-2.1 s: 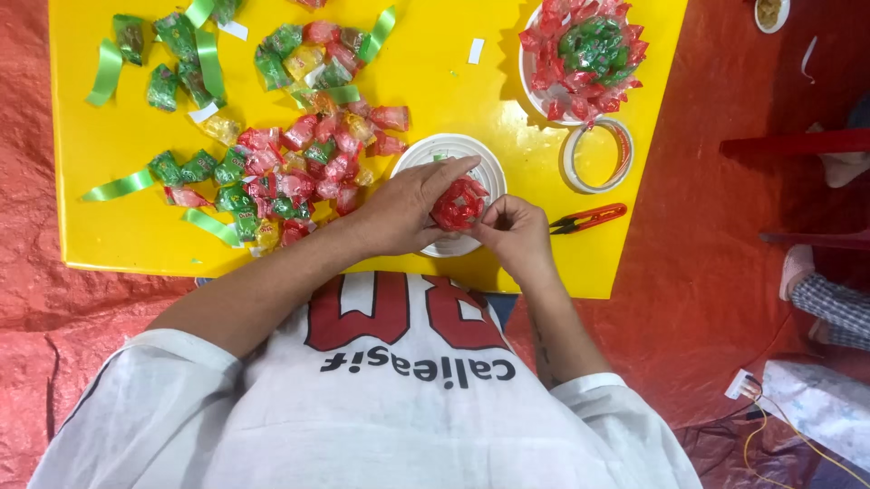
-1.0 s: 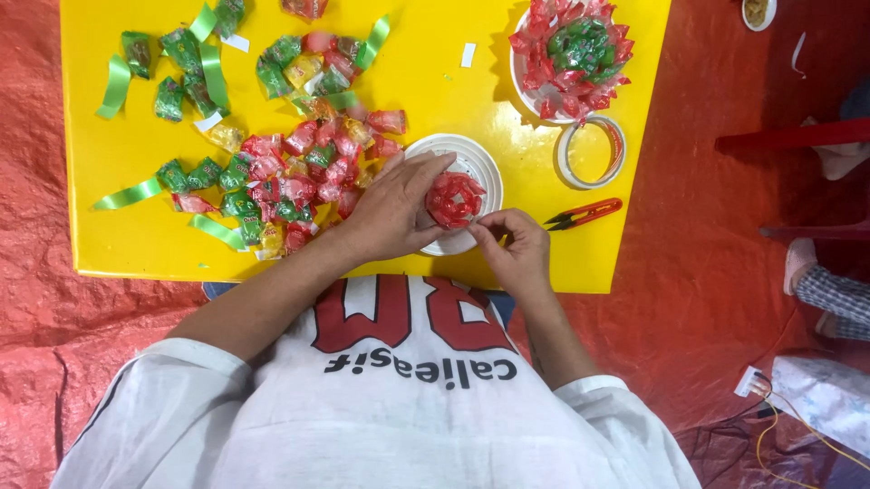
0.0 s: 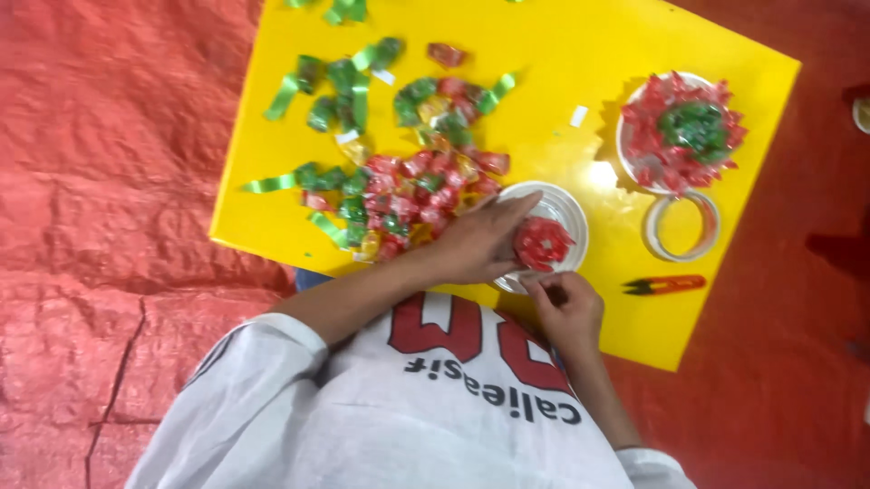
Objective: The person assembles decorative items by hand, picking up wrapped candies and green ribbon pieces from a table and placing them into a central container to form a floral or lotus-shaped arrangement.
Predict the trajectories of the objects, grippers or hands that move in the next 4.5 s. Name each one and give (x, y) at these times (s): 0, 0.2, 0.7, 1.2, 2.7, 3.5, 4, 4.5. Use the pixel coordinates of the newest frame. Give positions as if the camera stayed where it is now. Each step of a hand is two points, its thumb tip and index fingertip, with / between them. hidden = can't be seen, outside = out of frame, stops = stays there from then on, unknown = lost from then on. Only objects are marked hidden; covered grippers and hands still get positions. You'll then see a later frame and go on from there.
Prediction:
red wrapped candy: (465, 109) (465, 109) (465, 109) (465, 109) (465, 109) (486, 128) (500, 141) (475, 128)
left hand: (520, 271)/(544, 196) (518, 267)/(537, 196) (349, 126)/(350, 112) (355, 88)/(366, 57) (471, 117)/(474, 88) (473, 131)/(501, 110) (492, 149)/(508, 117) (456, 118)/(487, 116)
right hand: (527, 284)/(540, 287) (535, 287)/(545, 310) (539, 295)/(543, 314) (530, 299)/(542, 309) stops

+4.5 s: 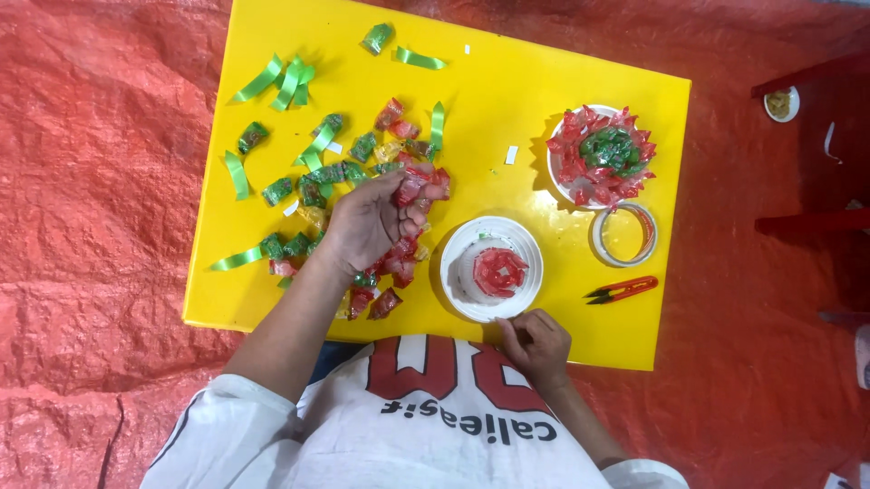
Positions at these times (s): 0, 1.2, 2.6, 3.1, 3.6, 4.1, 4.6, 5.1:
red wrapped candy: (413, 183) (449, 235) (416, 253) (472, 320) (488, 325) (509, 334) (525, 304) (494, 310)
left hand: (397, 177)/(424, 171) (441, 246)/(458, 198) (409, 261)/(422, 244) (472, 325)/(483, 315) (486, 331)/(498, 312) (504, 338)/(515, 317) (494, 304)/(501, 244) (470, 311)/(509, 252)
right hand: (499, 318)/(506, 331) (498, 321)/(506, 330) (501, 322)/(510, 330) (528, 311)/(528, 306) (487, 339)/(492, 321) (504, 339)/(514, 328) (529, 310)/(534, 301) (499, 313)/(500, 309)

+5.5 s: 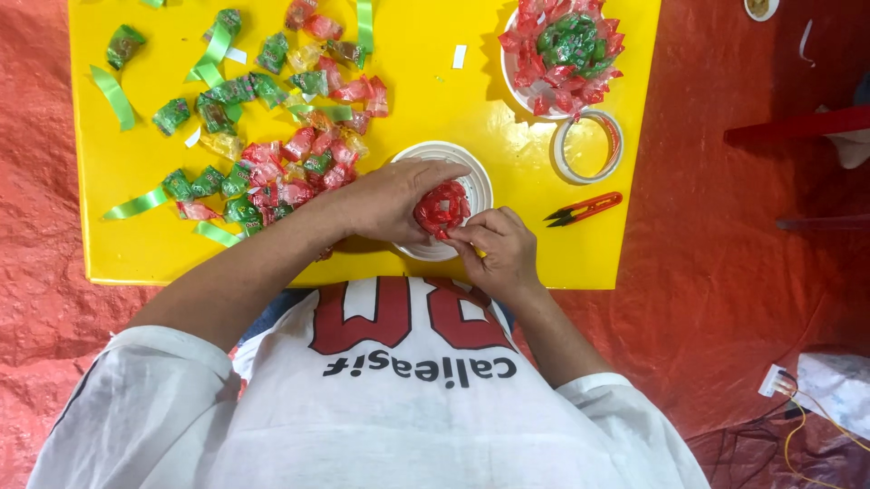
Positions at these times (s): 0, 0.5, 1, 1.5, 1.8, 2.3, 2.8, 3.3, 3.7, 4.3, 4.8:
right hand: (450, 236)/(448, 235) (451, 231)/(461, 229) (455, 227)/(466, 226) (464, 226)/(460, 222) (462, 226)/(456, 223) (457, 231)/(455, 227) (456, 221)/(457, 220) (451, 233)/(463, 231) (451, 229)/(467, 234) (464, 217)/(465, 212) (467, 220)/(463, 209)

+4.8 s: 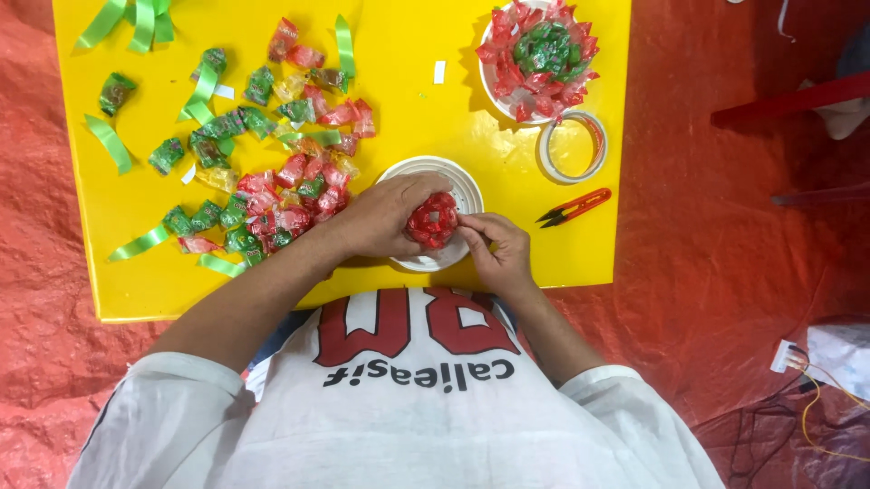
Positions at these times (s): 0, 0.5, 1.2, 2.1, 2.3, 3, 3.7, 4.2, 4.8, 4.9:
left hand: (422, 255)/(448, 192) (442, 275)/(464, 217) (435, 241)/(433, 152) (433, 227)/(445, 176) (442, 229)/(451, 176) (445, 248)/(445, 154) (461, 249)/(470, 197) (448, 237)/(456, 195) (464, 239)/(462, 208) (462, 239)/(461, 208)
right hand: (460, 228)/(456, 218) (452, 268)/(485, 210) (421, 246)/(448, 157) (419, 232)/(440, 155) (425, 227)/(434, 154) (447, 258)/(487, 144) (445, 262)/(465, 190) (438, 265)/(460, 186) (431, 275)/(457, 200) (429, 273)/(456, 197)

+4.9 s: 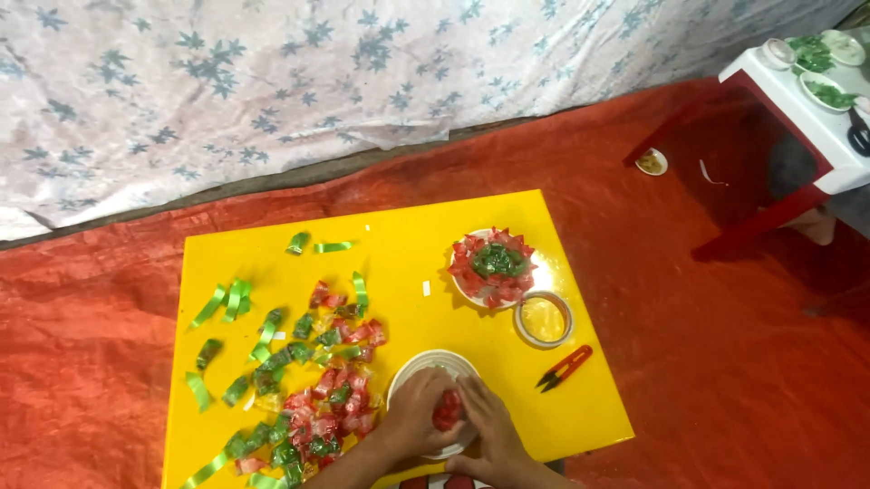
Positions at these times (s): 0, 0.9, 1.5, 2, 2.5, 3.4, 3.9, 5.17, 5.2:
white bowl with red candy flower: (435, 402) (445, 413) (437, 407) (439, 408) (443, 394) (442, 381) stops
left hand: (465, 423)/(459, 394) (440, 447)/(418, 400) (402, 461)/(392, 468) (404, 466)/(399, 470) (408, 468)/(403, 471) (364, 413)/(342, 397) (360, 416)/(353, 400) (390, 422)/(392, 406) (392, 424)/(393, 407)
right hand: (444, 463)/(455, 385) (452, 453)/(476, 376) (453, 455)/(479, 378) (436, 462)/(477, 375) (444, 422)/(475, 358) (452, 419)/(481, 363) stops

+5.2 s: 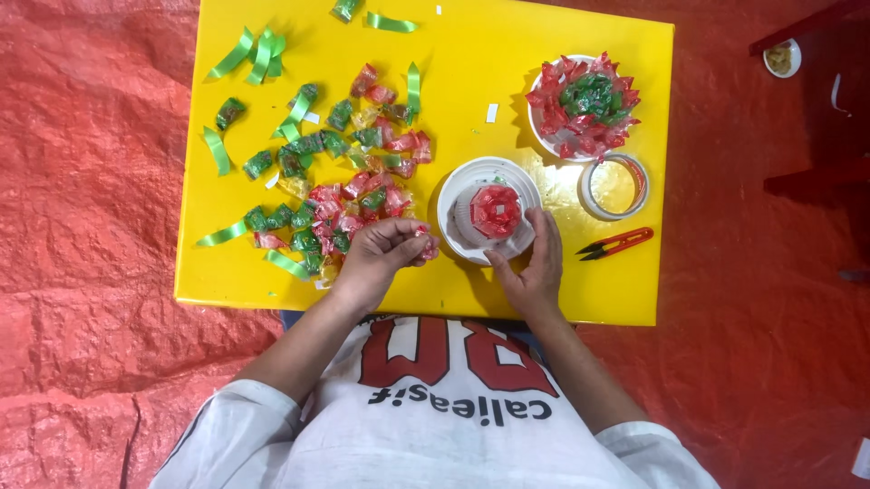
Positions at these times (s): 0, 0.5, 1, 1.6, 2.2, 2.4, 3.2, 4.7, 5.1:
white bowl with red candy flower: (489, 211) (489, 211) (489, 211) (489, 211) (489, 211) (489, 211) (483, 229) stops
red wrapped candy: (426, 246) (430, 244) (448, 252) (497, 280) (514, 271) (510, 267) (488, 259) stops
left hand: (425, 241)/(429, 226) (421, 233)/(433, 233) (450, 251)/(444, 247) (467, 277)/(473, 272) (466, 268)/(463, 266) (478, 284)/(478, 273) (465, 264)/(478, 203) (484, 270)/(505, 202) (481, 269)/(504, 206)
right hand: (488, 251)/(532, 208) (489, 253)/(531, 211) (463, 309)/(477, 284) (487, 286)/(485, 265) (506, 280)/(516, 265) (504, 275)/(515, 266) (479, 265)/(491, 258) (488, 261)/(497, 261) (487, 259)/(496, 259)

